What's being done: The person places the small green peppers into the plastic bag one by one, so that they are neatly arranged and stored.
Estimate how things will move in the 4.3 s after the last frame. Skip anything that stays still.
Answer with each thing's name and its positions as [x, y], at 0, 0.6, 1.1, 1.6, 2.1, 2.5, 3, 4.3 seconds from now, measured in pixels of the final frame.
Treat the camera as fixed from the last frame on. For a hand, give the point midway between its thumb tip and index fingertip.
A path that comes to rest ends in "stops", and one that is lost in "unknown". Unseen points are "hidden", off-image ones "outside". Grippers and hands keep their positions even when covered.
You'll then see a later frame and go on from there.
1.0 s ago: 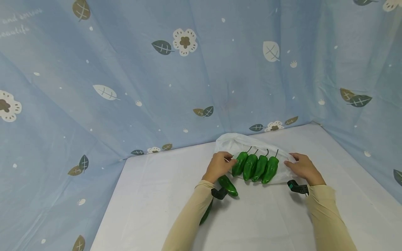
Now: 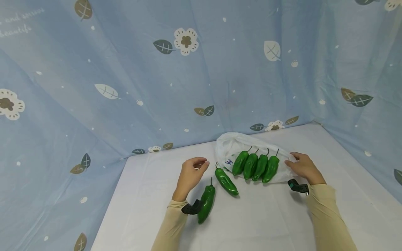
small green pepper: [206, 204] [206, 204] [206, 204] [207, 201] [207, 201] [207, 201] [205, 202] [202, 183]
left hand: [207, 163] [197, 183] [200, 197] [203, 202] [205, 204] [204, 204] [202, 203] [198, 184]

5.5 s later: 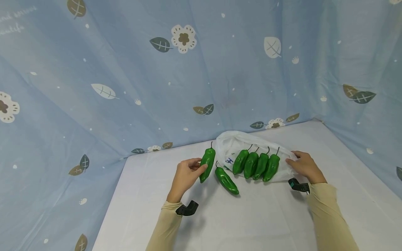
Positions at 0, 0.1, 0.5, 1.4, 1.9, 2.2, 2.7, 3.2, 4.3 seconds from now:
small green pepper: [207, 165] [208, 163] [212, 157] [218, 152] [222, 150] [224, 151] [227, 150] [229, 152] [232, 154]
left hand: [203, 164] [204, 163] [208, 156] [215, 150] [219, 149] [222, 149] [225, 149] [227, 151] [231, 153]

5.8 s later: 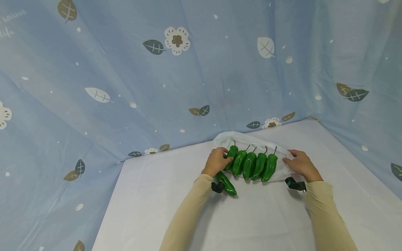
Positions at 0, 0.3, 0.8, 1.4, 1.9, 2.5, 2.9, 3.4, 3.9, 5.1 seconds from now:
left hand: [230, 156] [230, 157] [230, 156] [223, 153] [215, 157] [210, 162] [208, 164] [209, 168] [211, 171] [215, 175]

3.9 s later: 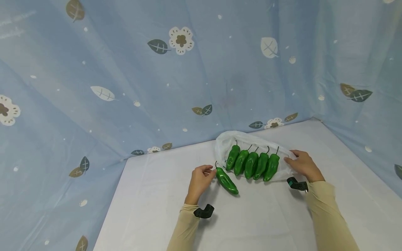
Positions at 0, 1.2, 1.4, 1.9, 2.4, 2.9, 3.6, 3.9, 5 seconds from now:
small green pepper: [227, 181] [227, 181] [227, 181] [227, 181] [228, 181] [226, 181] [221, 181] [218, 180] [216, 179]
left hand: [213, 170] [217, 174] [218, 174] [220, 175] [219, 175] [219, 175] [214, 174] [212, 174] [210, 174]

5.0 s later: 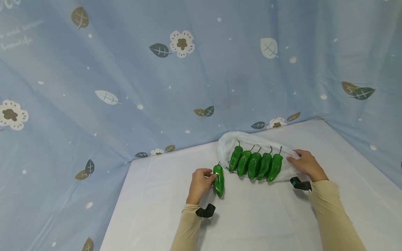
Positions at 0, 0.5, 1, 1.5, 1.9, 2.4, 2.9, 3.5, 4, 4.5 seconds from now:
small green pepper: [219, 180] [216, 178] [213, 177] [209, 172] [209, 165] [212, 159] [218, 151] [223, 148] [226, 150] [226, 153]
left hand: [213, 175] [210, 173] [207, 172] [204, 168] [203, 160] [206, 152] [213, 144] [220, 141] [224, 143] [225, 146]

